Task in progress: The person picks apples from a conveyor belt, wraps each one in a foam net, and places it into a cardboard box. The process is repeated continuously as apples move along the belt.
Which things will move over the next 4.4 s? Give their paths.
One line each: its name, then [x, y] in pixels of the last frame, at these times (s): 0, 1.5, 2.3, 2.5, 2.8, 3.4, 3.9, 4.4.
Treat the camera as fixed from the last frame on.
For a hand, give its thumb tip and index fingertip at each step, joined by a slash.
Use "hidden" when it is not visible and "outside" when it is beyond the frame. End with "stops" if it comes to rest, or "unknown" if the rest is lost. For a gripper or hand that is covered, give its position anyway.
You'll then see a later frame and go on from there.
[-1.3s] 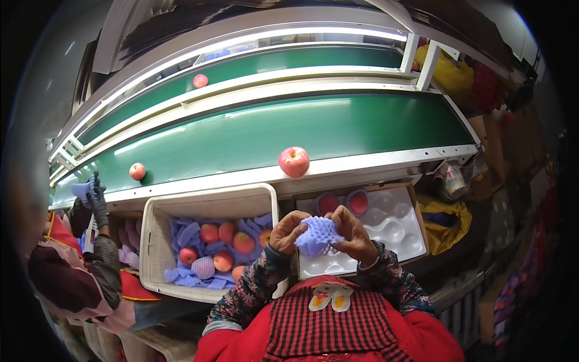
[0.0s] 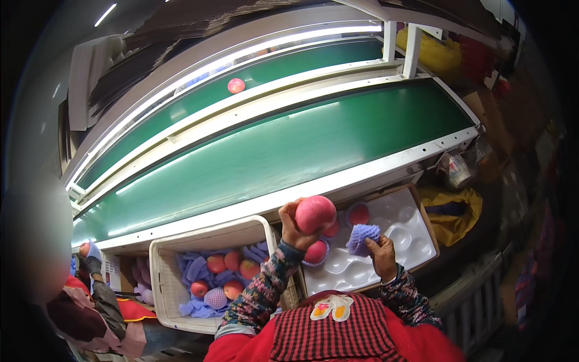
red apple: [315, 214] [350, 307] [347, 258] [348, 256] [365, 267] [341, 240] [354, 236] [352, 236]
purple foam net: [362, 239] [328, 289] [337, 250] [336, 252] [355, 268] [333, 242] [345, 245] [342, 244]
left hand: [326, 227]/[294, 201] [327, 272]/[343, 264] [334, 261]/[331, 251] [337, 261]/[323, 241] [341, 275]/[329, 257] [318, 277]/[316, 266] [316, 251]/[311, 243] [297, 258]/[290, 250]
right hand: [367, 239]/[362, 233] [383, 308]/[338, 268] [336, 267]/[352, 236] [342, 262]/[353, 236] [360, 272]/[368, 249] [344, 245]/[352, 221] [344, 236]/[353, 216] [340, 239]/[346, 216]

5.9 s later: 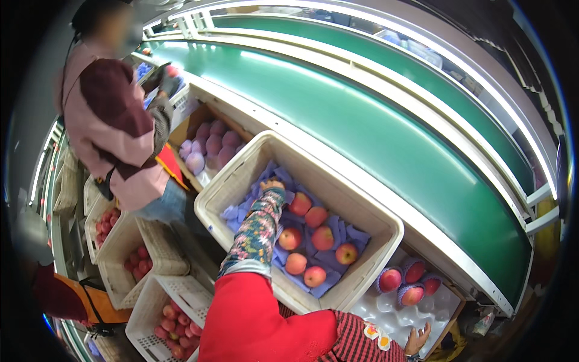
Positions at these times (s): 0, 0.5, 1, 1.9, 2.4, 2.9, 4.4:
red apple: [299, 204] [299, 204] [299, 204] [299, 204] [299, 204] [299, 204] [384, 282]
purple foam net: hidden [370, 283] [405, 312] [394, 286] [376, 289] [371, 282] [425, 271]
left hand: [282, 188]/[281, 185] [368, 270]/[384, 246] [388, 293]/[388, 288] [385, 284]/[390, 273] [386, 265]/[388, 266] [355, 236]/[353, 231] [367, 289]/[378, 258]
right hand: [415, 330]/[428, 323] [382, 274]/[394, 252] [416, 286]/[403, 286] [397, 279]/[408, 284] [381, 303]/[374, 287] [370, 296]/[373, 272] [367, 312]/[416, 269]

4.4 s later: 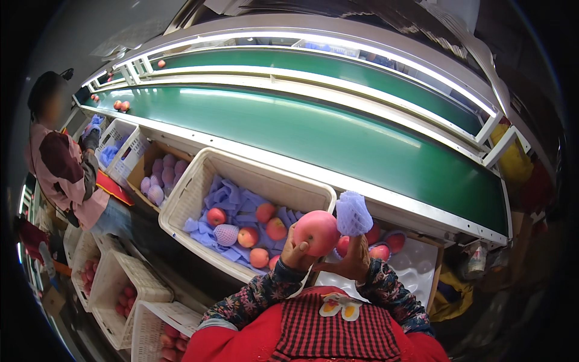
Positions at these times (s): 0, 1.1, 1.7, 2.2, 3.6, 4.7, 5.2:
red apple: [316, 233] [321, 258] [356, 272] [358, 258] [387, 272] [419, 254] [422, 259]
purple foam net: [353, 214] [328, 231] [341, 252] [355, 245] [380, 268] [411, 253] [415, 256]
left hand: [304, 245]/[312, 220] [319, 256]/[307, 212] [333, 250]/[341, 245] [351, 251]/[345, 249] [375, 288]/[386, 254] [236, 242]/[234, 232] [242, 225]/[241, 216]
right hand: [316, 268]/[343, 214] [326, 285]/[321, 231] [379, 277]/[349, 244] [351, 263]/[365, 242] [389, 271]/[396, 265] [417, 253]/[428, 257] [426, 258]/[439, 261]

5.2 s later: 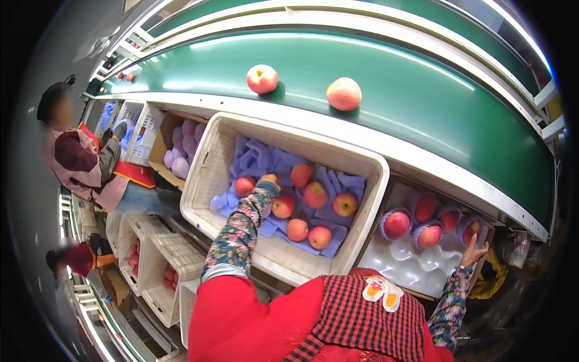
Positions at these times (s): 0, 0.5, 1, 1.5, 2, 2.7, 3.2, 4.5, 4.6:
purple foam net: hidden [271, 171] [364, 272] [412, 258] [511, 171] [389, 178] [316, 184] [377, 256] [375, 259]
red and yellow apple: [261, 80] [261, 80] [261, 80] [261, 80] [453, 138] [339, 194] [279, 230] [345, 306] [343, 305]
red and yellow apple: [344, 94] [344, 94] [344, 94] [344, 94] [501, 167] [376, 198] [316, 236] stops
left hand: [276, 188]/[274, 178] [269, 168]/[270, 154] [372, 250]/[376, 237] [442, 225]/[436, 229] [456, 144]/[441, 117] [353, 232]/[343, 173] [278, 254]/[254, 209] [345, 300]/[363, 271] [345, 298]/[363, 268]
right hand: [474, 234]/[487, 240] [412, 234]/[413, 226] [381, 268]/[380, 254] [432, 269]/[421, 254] [490, 175]/[506, 161] [367, 216]/[366, 177] [316, 211]/[304, 187] [381, 254]/[395, 253] [380, 261]/[393, 259]

